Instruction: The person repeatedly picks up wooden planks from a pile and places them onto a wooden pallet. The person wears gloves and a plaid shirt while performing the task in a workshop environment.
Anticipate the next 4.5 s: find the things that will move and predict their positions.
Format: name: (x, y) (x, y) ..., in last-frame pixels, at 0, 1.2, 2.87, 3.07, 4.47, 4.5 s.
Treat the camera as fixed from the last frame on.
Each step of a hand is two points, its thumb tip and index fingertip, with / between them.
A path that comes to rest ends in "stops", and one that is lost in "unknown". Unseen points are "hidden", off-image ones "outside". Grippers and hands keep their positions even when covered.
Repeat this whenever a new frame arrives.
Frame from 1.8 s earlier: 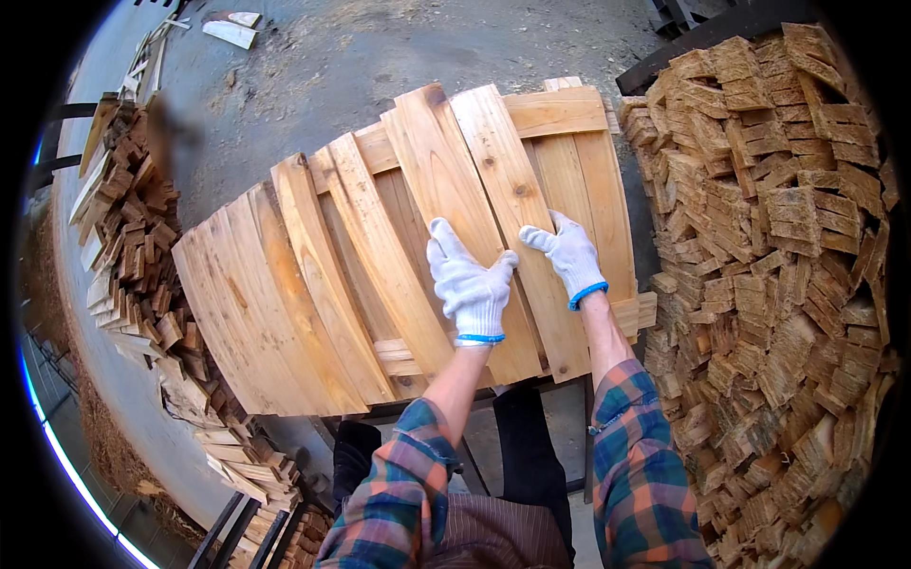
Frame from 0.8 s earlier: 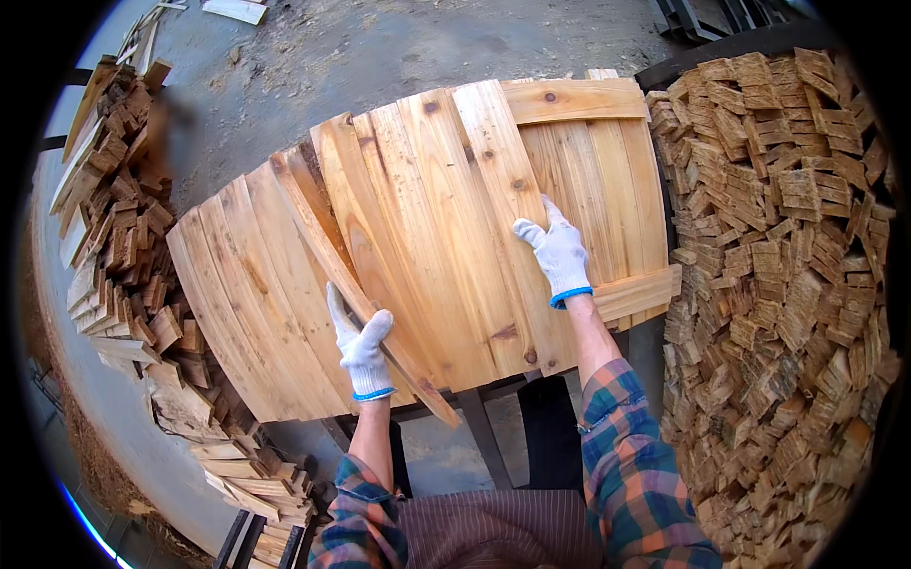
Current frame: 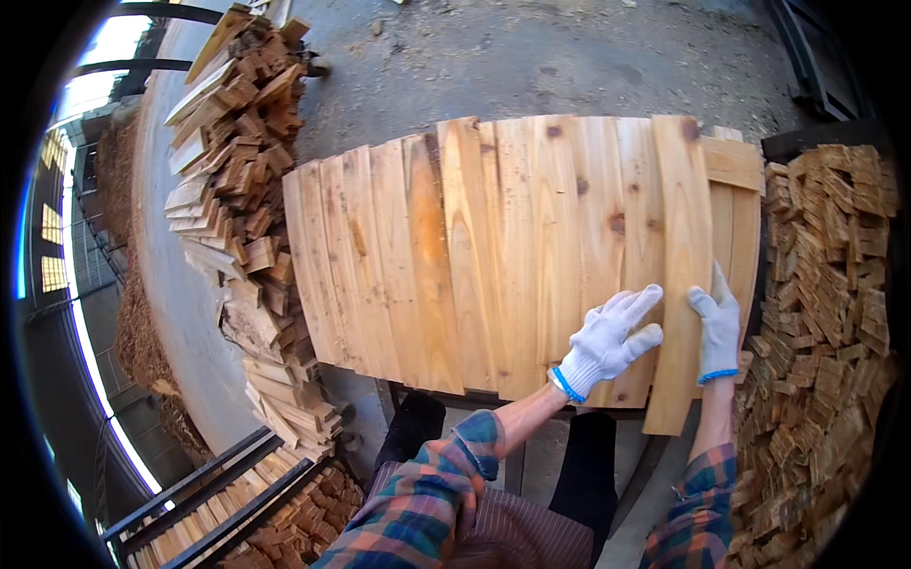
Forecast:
wide plank with round knot: hidden hidden (277, 396) (276, 396) (194, 311) (202, 296)
pale plank with bark scrap: hidden hidden (295, 413) (296, 411) (216, 365) (230, 357)
left hand: (653, 332)/(638, 280) (313, 323)/(306, 319) (307, 422)/(317, 433) (309, 419)/(322, 424) (320, 377)/(292, 354) (337, 365)/(299, 343)
right hand: (695, 289)/(707, 257) (408, 334)/(404, 300) (307, 415)/(304, 385) (304, 409)/(304, 380) (309, 379)/(250, 301) (318, 368)/(256, 289)

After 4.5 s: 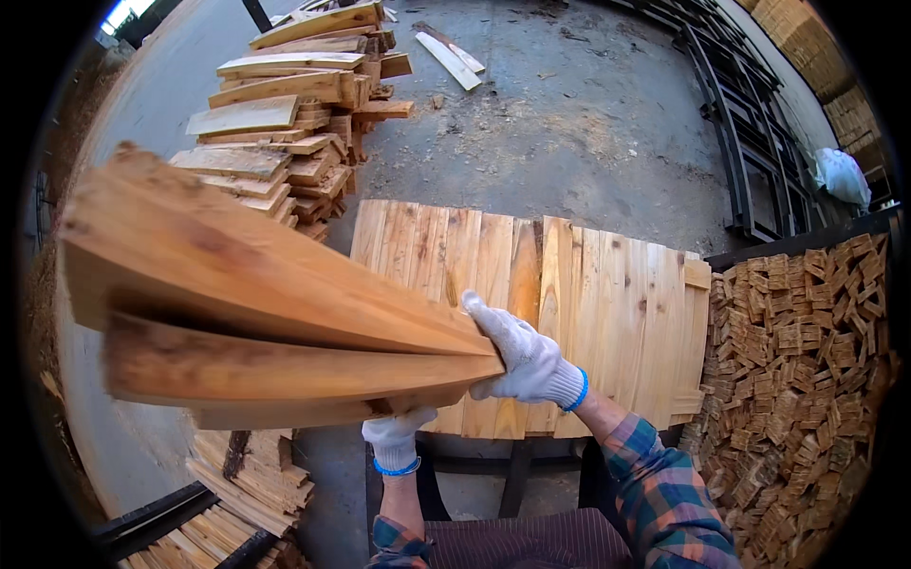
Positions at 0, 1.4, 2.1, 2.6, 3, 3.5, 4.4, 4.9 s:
wide plank with round knot: (292, 284) (677, 319) (703, 334) (651, 325) (475, 236) (452, 216) stops
pale plank with bark scrap: (299, 377) (549, 311) (552, 315) (579, 342) (434, 426) (428, 408) (396, 376) (453, 302)
light orange plank: hidden (516, 219) (517, 222) (531, 237) (333, 366) (366, 380) (465, 382) (465, 382)
left hand: (437, 400)/(393, 374) (575, 348)/(553, 346) (577, 352)/(554, 347) (588, 361)/(567, 352) (453, 440)/(432, 431) (475, 427)/(461, 424) (368, 435)/(366, 435) (400, 415)/(369, 404)
right hand: (478, 389)/(468, 294) (667, 354)/(695, 334) (691, 360)/(716, 336) (647, 373)/(668, 326) (490, 253)/(466, 221) (446, 442)/(438, 381) (459, 408)/(437, 341) (461, 283)/(500, 242)

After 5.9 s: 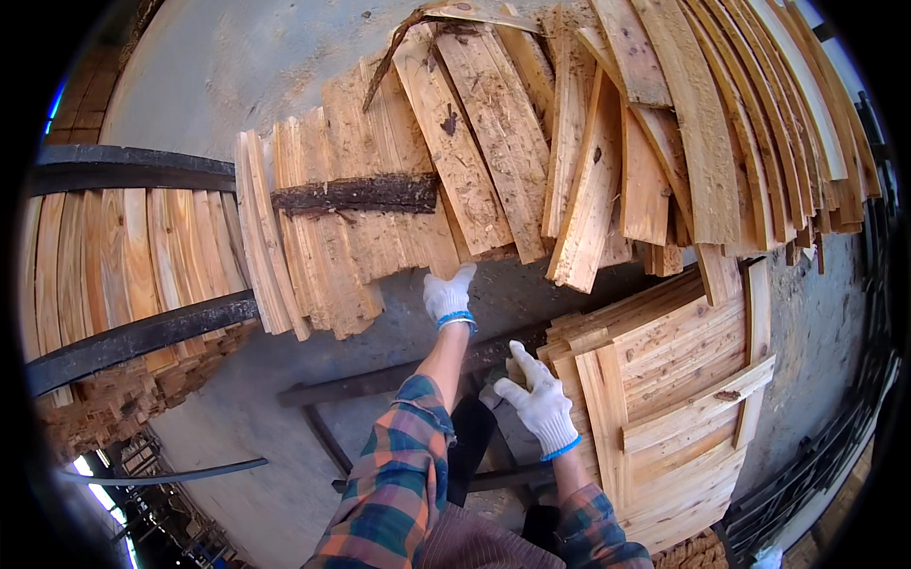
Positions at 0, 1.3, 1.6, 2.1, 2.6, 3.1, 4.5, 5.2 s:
yellowish plank: hidden (517, 433) (653, 457) (699, 504) (716, 486) (724, 487) (733, 479) (733, 479)
pinkish brown plank: hidden hidden hidden (713, 431) (708, 433) (711, 435) (623, 537) (624, 534)
long reddish plank: hidden hidden hidden hidden hidden hidden (665, 445) (700, 344)
left hand: (470, 265)/(431, 274) (468, 411)/(508, 394) (610, 508)/(605, 445) (672, 452)/(695, 418) (671, 446)/(697, 421) (675, 446)/(698, 421) (666, 441)/(676, 404) (690, 355)/(691, 293)
right hand: (501, 386)/(517, 345) (553, 538)/(527, 490) (581, 531)/(633, 448) (680, 524)/(707, 507) (716, 491)/(727, 476) (710, 480)/(731, 475) (617, 529)/(626, 516) (656, 404)/(669, 401)

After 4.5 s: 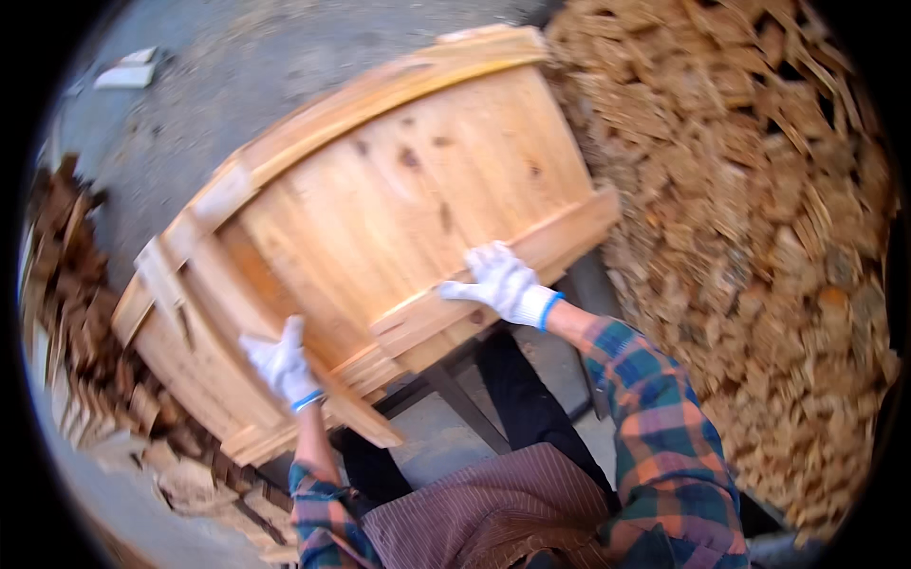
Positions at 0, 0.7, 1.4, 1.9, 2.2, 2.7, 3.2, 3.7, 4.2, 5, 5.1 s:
pale plank with bark scrap: (192, 341) (205, 329) (374, 216) (222, 332) (256, 325) (253, 308) (246, 339) (246, 339) (246, 339) hidden hidden
long reddish plank: (278, 349) (185, 371) (208, 359) (249, 315) (442, 208) (463, 196) stops
bunch of pale planks: (295, 548) (295, 548) (295, 548) (295, 548) (295, 548) (295, 548) (295, 548) (294, 546) (299, 553) (148, 360) (112, 289)
left hand: (291, 319)/(246, 336) (200, 363)/(173, 372) (226, 367)/(222, 358) (281, 341)/(277, 321) (247, 290)/(213, 315) (285, 313)/(247, 317) (304, 521)/(314, 548) (331, 532)/(335, 554) (328, 549)/(338, 548) (210, 486)/(187, 430) (214, 478)/(155, 382)
right hand: (478, 294)/(449, 289) (256, 359)/(263, 313) (449, 260)/(452, 221) (317, 322)/(323, 290) (491, 212)/(497, 177) (332, 335)/(333, 308) (316, 422)/(318, 402) (301, 492)/(295, 477) (301, 535)/(305, 513) (264, 496)/(223, 384) (258, 454)/(219, 359)

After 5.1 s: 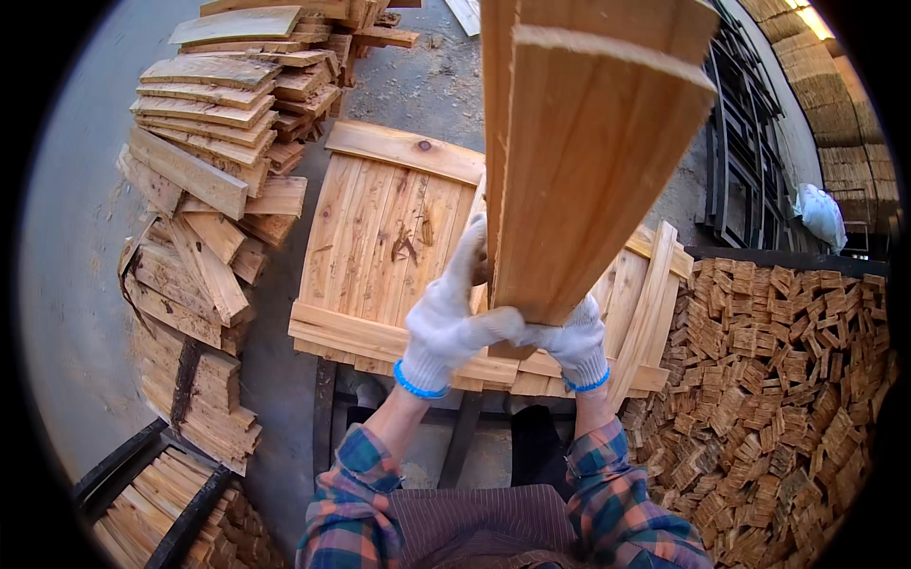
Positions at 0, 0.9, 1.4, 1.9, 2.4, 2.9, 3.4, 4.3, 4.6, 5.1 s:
pale plank with bark scrap: hidden (473, 268) (453, 266) (454, 268) (452, 262) (463, 256) (460, 266) hidden hidden (439, 251)
bunch of pale planks: (569, 171) (423, 247) (410, 235) (367, 235) (369, 236) (347, 241) (352, 252) stops
wide dark bark strip: (185, 380) (185, 380) (185, 380) (185, 380) (185, 380) (185, 380) (189, 376) (144, 275) (151, 260) (156, 367)
left hand: (521, 318)/(476, 221) (413, 260)/(371, 242) (405, 289)/(365, 236) (353, 277)/(311, 231) (326, 249)/(319, 241) (326, 243)/(312, 240) (206, 376)/(182, 354) (149, 258)/(133, 238) (155, 269)/(139, 262) (156, 366)/(168, 354)
right hand: (508, 337)/(534, 267) (468, 306)/(495, 272) (453, 296)/(482, 264) (451, 290)/(493, 253) (452, 279)/(490, 244) (463, 267)/(482, 242) (456, 285)/(457, 233) (226, 283)/(216, 253) (221, 285)/(211, 258) (181, 375)/(179, 317)

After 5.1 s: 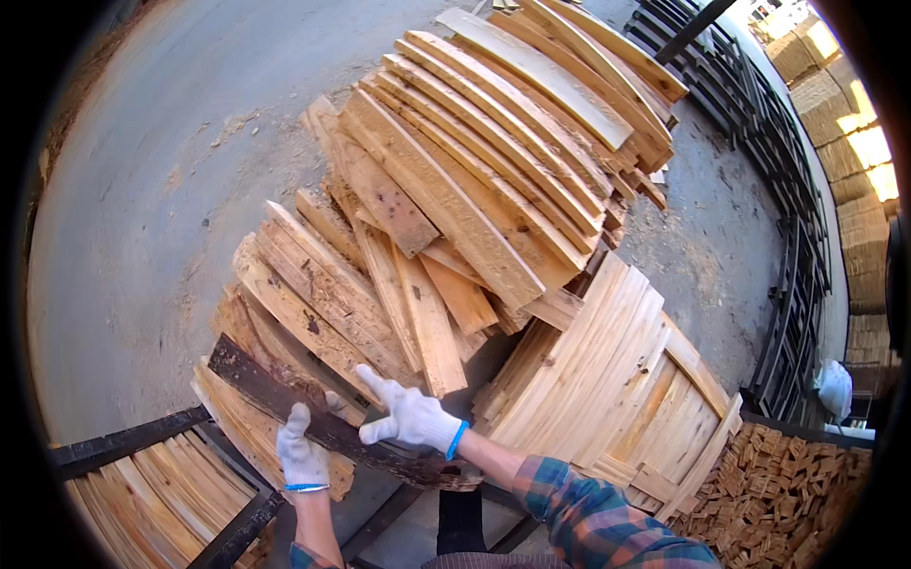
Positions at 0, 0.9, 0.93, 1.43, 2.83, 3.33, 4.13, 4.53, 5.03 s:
wide dark bark strip: (335, 427) outside outside hidden hidden hidden hidden hidden hidden
bunch of sawdust-covered planks: (292, 361) (292, 361) (292, 361) (300, 363) (425, 482) (555, 398) (631, 419) (646, 424) (640, 420)
left hand: (308, 410)/(316, 393) (371, 514)/(362, 511) (368, 513)/(359, 510) (344, 403)/(300, 410) (476, 527)/(438, 533) (605, 509)/(570, 490) (628, 435)/(608, 414) (607, 418)/(590, 387) (591, 435)/(585, 397)
right hand: (365, 443)/(367, 367) (521, 268)/(506, 262) (494, 321)/(481, 304) (376, 397)/(363, 408) (461, 497)/(450, 492) (650, 498)/(608, 470) (673, 451)/(663, 444) (669, 451)/(664, 441) (658, 452)/(655, 439)

